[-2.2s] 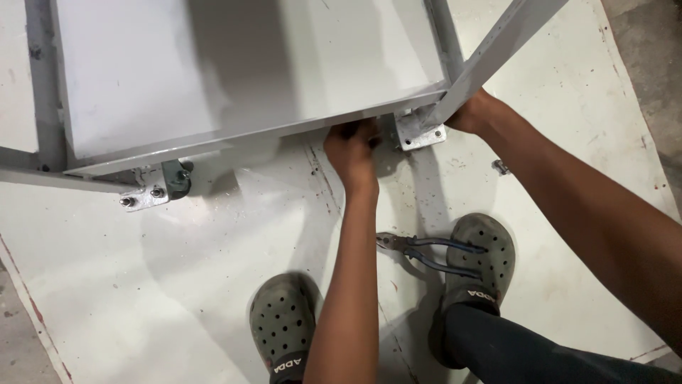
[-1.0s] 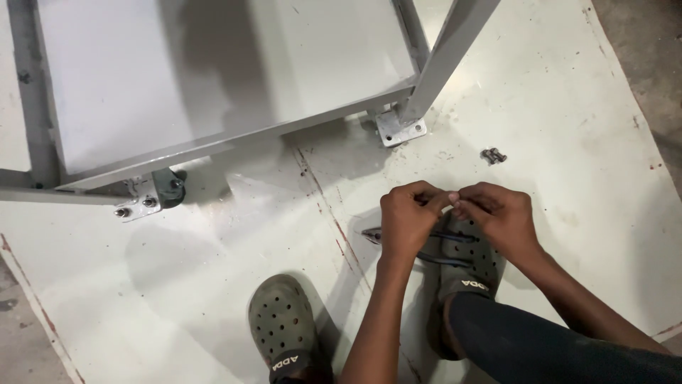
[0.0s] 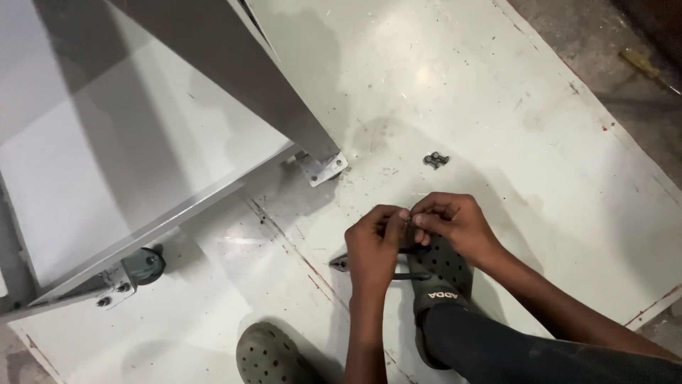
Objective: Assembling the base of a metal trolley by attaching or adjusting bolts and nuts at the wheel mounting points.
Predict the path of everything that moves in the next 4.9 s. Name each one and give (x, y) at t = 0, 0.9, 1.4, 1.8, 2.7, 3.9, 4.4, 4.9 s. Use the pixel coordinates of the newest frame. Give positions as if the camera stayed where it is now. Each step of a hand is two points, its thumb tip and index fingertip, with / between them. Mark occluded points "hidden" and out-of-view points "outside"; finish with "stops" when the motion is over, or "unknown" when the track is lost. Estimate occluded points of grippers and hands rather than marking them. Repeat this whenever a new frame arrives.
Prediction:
left hand: (395, 216)/(393, 205) (355, 217)/(361, 201) (306, 155)/(303, 151) (307, 155)/(298, 144) (306, 160)/(300, 152) (308, 157)/(305, 151) (315, 164)/(314, 157) (306, 148)/(303, 139)
right hand: (419, 218)/(413, 217) (427, 200)/(425, 193) (322, 109)/(311, 111) (324, 118)/(314, 106) (329, 111)/(315, 124) (326, 125)/(314, 131) (323, 126)/(311, 131) (322, 122)/(311, 131)

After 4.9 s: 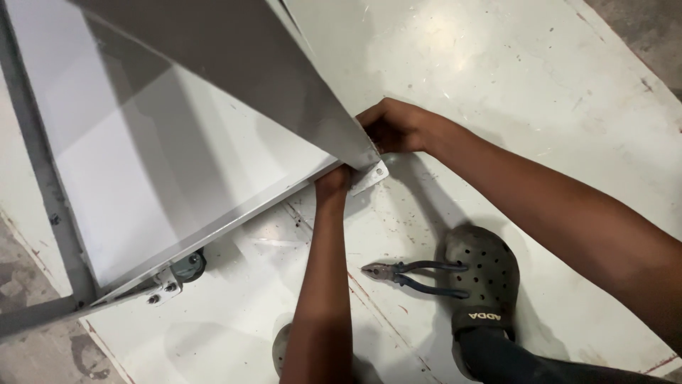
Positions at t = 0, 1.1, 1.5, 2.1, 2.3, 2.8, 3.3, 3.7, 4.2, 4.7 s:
steel bolt with nut: hidden hidden hidden hidden (427, 231) (414, 264) (418, 258) (424, 248) (420, 254) (424, 250)
left hand: (338, 146)/(335, 136) (336, 144)/(332, 132) (341, 147)/(337, 136) (328, 228)/(321, 217) (363, 255)/(345, 243) (404, 264)/(403, 255) (413, 270)/(404, 251) (411, 266)/(405, 246) (408, 266)/(407, 249) (411, 264)/(401, 245)
right hand: (358, 121)/(346, 131) (364, 129)/(360, 130) (359, 130)/(354, 132) (432, 159)/(423, 155) (437, 226)/(430, 219) (425, 269)/(423, 261) (435, 251)/(435, 250) (435, 245)/(435, 244) stops

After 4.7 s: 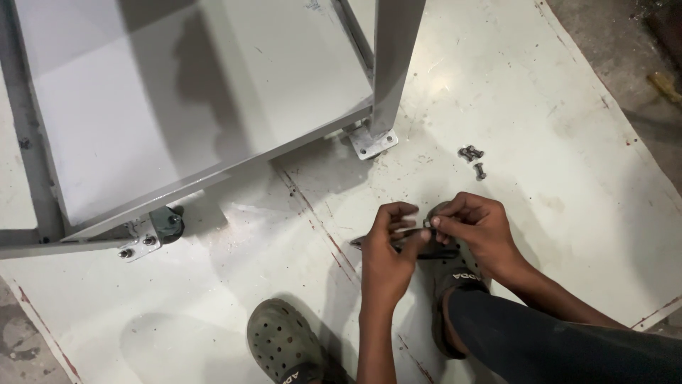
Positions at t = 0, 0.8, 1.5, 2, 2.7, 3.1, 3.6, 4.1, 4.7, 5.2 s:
steel bolt with nut: (427, 224) (483, 173) hidden hidden hidden hidden hidden hidden hidden hidden
steel bolt with nut: (149, 240) (149, 240) (145, 244) (142, 247) (139, 248) (145, 248) (145, 248) (144, 252) (147, 253) (164, 243)
left hand: (424, 227)/(415, 211) (296, 292)/(289, 285) (128, 282)/(123, 267) (121, 264)/(123, 246) (145, 276)/(126, 263) (135, 291)/(125, 271) (151, 285)/(177, 283) (148, 281)/(157, 262) (142, 275)/(151, 255) (164, 259)/(165, 241)
right hand: (440, 220)/(440, 220) (493, 177)/(493, 166) (355, 296)/(359, 291) (152, 228)/(150, 247) (158, 231)/(153, 245) (165, 226)/(161, 246) (141, 246)/(140, 235) (142, 252)/(128, 241) (157, 253)/(127, 261) (175, 250)/(145, 258)

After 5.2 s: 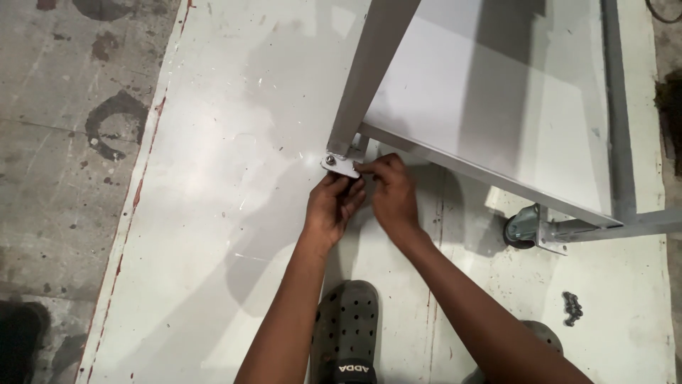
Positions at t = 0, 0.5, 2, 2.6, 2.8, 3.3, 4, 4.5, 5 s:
blue-handled pliers: hidden hidden (459, 275) (384, 196) (383, 191) (392, 265) (396, 310) stops
steel bolt with nut: (357, 167) (356, 169) (355, 167) (353, 167) (352, 166) (358, 197) (369, 248) (399, 264) (401, 270)
left hand: (343, 178)/(350, 166) (351, 180)/(353, 168) (349, 174)/(352, 170) (349, 173)/(352, 167) (347, 174)/(350, 166) (345, 178)/(351, 172) (367, 249)/(368, 244) (394, 272)/(393, 260) (396, 276)/(394, 264)
right hand: (380, 181)/(358, 167) (375, 178)/(357, 169) (449, 305)/(460, 265) (381, 222)/(384, 179) (381, 225)/(380, 183) (395, 293)/(404, 251) (440, 277)/(437, 269) (410, 272)/(407, 261) (421, 268)/(411, 276)

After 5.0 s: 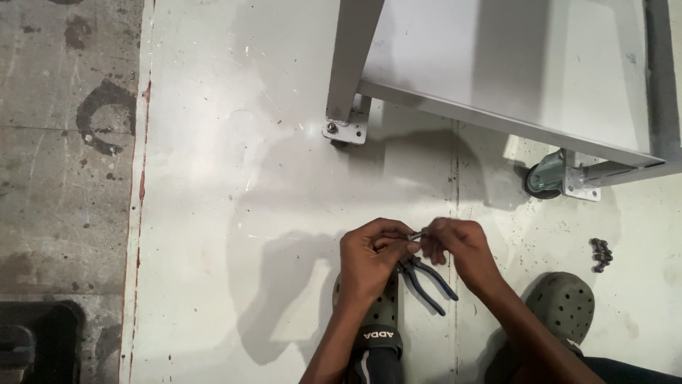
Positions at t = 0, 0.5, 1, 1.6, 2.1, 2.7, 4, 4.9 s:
steel bolt with nut: (417, 236) (411, 229) (436, 234) (529, 238) stops
left hand: (412, 242)/(409, 230) (403, 234)/(405, 223) (412, 233)/(412, 219) (343, 136)/(342, 142) (338, 142)/(340, 143) (342, 143)/(340, 145) (343, 141)/(341, 147) (319, 142)/(330, 134)
right hand: (438, 230)/(428, 240) (450, 236)/(427, 219) (452, 226)/(442, 226) (388, 225)/(395, 211) (321, 132)/(322, 122) (329, 140)/(323, 119) (333, 134)/(330, 124) (347, 163)/(327, 129)

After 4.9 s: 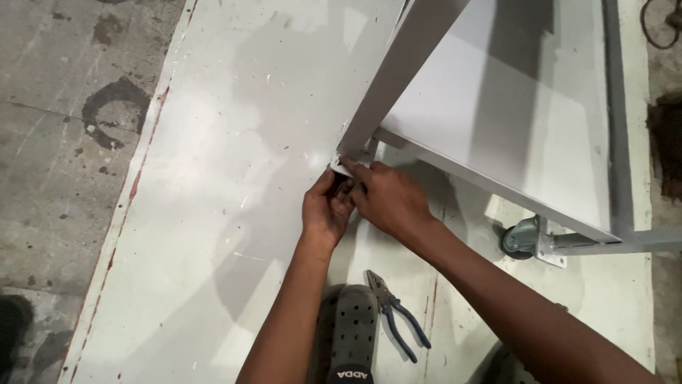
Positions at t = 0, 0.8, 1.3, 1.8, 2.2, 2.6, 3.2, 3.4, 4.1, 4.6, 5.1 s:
steel bolt with nut: (340, 161) (356, 207) (370, 212) (379, 220) (381, 224) (387, 231) (389, 240) (387, 236) (395, 241) stops
left hand: (327, 171)/(339, 166) (345, 208)/(348, 201) (362, 214)/(363, 209) (371, 219)/(372, 218) (373, 223)/(374, 220) (383, 232)/(382, 227) (386, 242)/(385, 233) (382, 238)/(382, 232) (390, 245)/(391, 237) (382, 235)/(385, 233) (392, 248)/(391, 227)
right hand: (356, 194)/(342, 161) (367, 213)/(366, 198) (383, 220)/(381, 208) (392, 224)/(387, 219) (393, 230)/(389, 218) (402, 221)/(393, 228) (408, 227)/(397, 235) (403, 239)/(397, 234) (409, 238)/(404, 234) (410, 235)/(405, 236) (412, 240)/(406, 240)

